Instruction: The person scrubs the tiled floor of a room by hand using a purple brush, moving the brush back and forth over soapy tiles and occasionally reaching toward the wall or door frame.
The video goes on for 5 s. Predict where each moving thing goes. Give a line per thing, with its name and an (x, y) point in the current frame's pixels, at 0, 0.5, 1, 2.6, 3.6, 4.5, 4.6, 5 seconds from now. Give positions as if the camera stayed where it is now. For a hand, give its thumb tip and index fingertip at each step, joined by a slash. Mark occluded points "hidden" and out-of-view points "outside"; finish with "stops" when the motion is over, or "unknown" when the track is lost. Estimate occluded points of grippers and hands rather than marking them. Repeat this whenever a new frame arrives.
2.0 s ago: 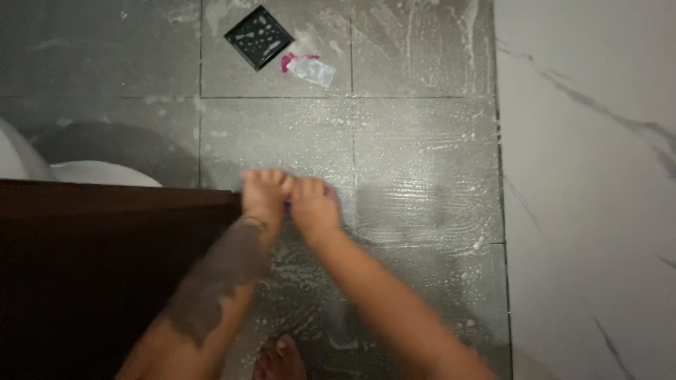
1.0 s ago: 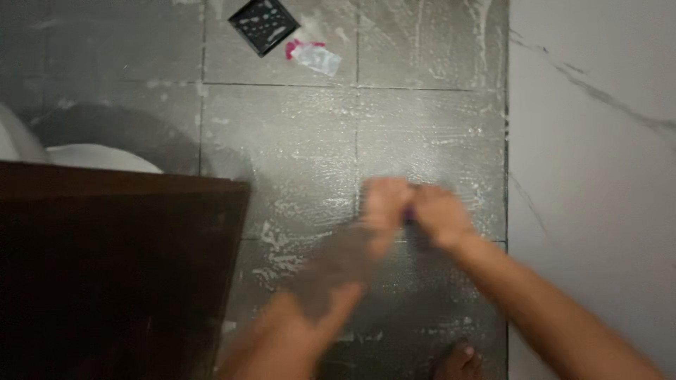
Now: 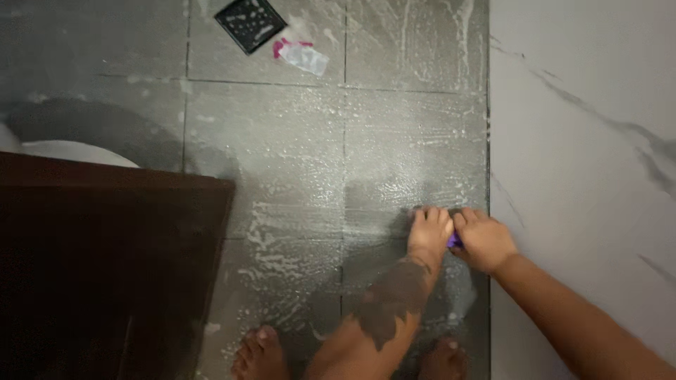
purple scrub brush: (453, 231) (308, 239) (362, 248) (455, 237) (369, 196) (280, 192) (293, 196) (440, 193)
left hand: (448, 243)/(445, 229) (304, 247)/(314, 238) (357, 241)/(356, 244) (449, 245)/(444, 234) (365, 193)/(366, 189) (271, 200)/(272, 192) (288, 197)/(290, 191) (430, 194)/(431, 194)
right hand: (455, 258)/(461, 234) (322, 249)/(324, 249) (368, 267)/(368, 250) (458, 259)/(455, 231) (380, 207)/(381, 203) (294, 196)/(293, 182) (310, 196)/(305, 184) (450, 202)/(450, 197)

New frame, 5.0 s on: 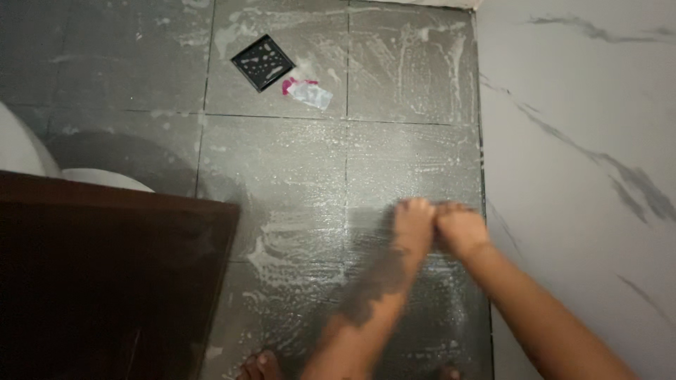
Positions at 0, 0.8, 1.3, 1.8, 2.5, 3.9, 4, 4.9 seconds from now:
purple scrub brush: (435, 222) (275, 195) (441, 200) (356, 182) (370, 165) (383, 138) (424, 143) (298, 126)
left hand: (426, 222)/(427, 222) (271, 215)/(267, 195) (430, 214)/(433, 200) (349, 203)/(352, 187) (368, 185)/(363, 168) (385, 160)/(379, 139) (424, 165)/(417, 140) (299, 150)/(292, 125)
right hand: (446, 230)/(445, 225) (291, 202)/(284, 189) (448, 219)/(445, 196) (367, 196)/(358, 180) (366, 186)/(378, 167) (385, 145)/(385, 135) (418, 157)/(422, 137) (298, 140)/(305, 117)

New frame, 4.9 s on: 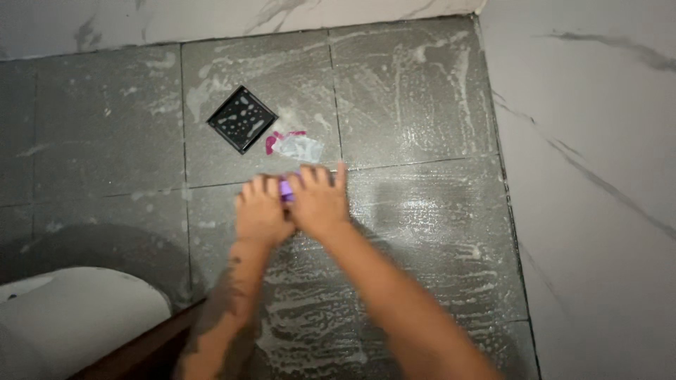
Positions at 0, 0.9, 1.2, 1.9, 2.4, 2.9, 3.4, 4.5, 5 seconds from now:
purple scrub brush: (286, 191) (375, 186) (290, 219) (458, 252) (290, 285) (431, 277) (321, 312) (377, 275) (348, 272)
left hand: (292, 216)/(280, 189) (374, 214)/(371, 187) (294, 249)/(284, 220) (454, 296)/(450, 256) (296, 307)/(291, 281) (446, 322)/(423, 281) (322, 331)/(321, 326) (378, 293)/(381, 276) (348, 287)/(346, 260)
right hand: (288, 209)/(292, 181) (373, 206)/(382, 185) (291, 242)/(294, 214) (457, 267)/(462, 249) (304, 291)/(302, 279) (445, 291)/(451, 289) (326, 320)/(328, 324) (383, 282)/(386, 283) (362, 290)/(355, 276)

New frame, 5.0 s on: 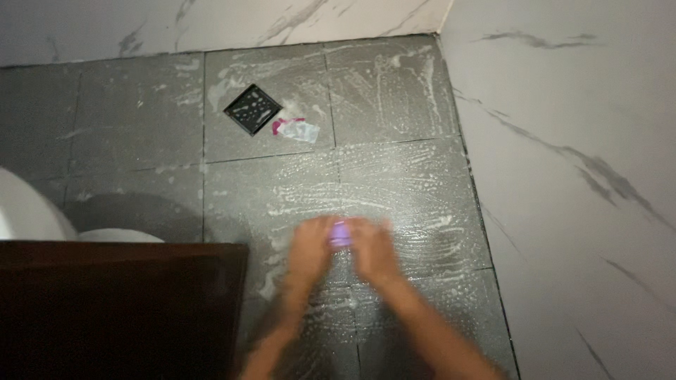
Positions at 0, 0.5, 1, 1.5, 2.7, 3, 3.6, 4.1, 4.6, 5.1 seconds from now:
purple scrub brush: (339, 233) (403, 220) (288, 230) (454, 221) (443, 198) (352, 193) (385, 155) (357, 157) (277, 162) (434, 152)
left hand: (339, 249)/(337, 226) (401, 236)/(398, 217) (299, 244)/(283, 221) (450, 241)/(450, 210) (434, 216)/(436, 195) (344, 199)/(348, 196) (384, 160)/(380, 160) (353, 165)/(354, 161) (276, 178)/(272, 167) (429, 158)/(429, 148)
right hand: (351, 246)/(345, 235) (402, 238)/(408, 214) (302, 239)/(294, 229) (470, 242)/(462, 216) (456, 213)/(451, 194) (347, 183)/(340, 192) (375, 157)/(378, 155) (357, 155)/(356, 156) (284, 169)/(279, 160) (425, 164)/(430, 144)

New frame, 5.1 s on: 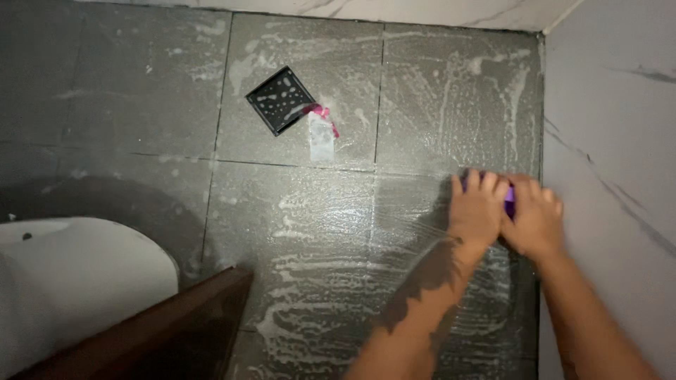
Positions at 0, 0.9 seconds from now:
purple scrub brush: (507, 197) (321, 215)
left hand: (499, 204)/(501, 189) (322, 237)/(318, 213)
right hand: (493, 211)/(504, 184) (331, 232)/(326, 215)

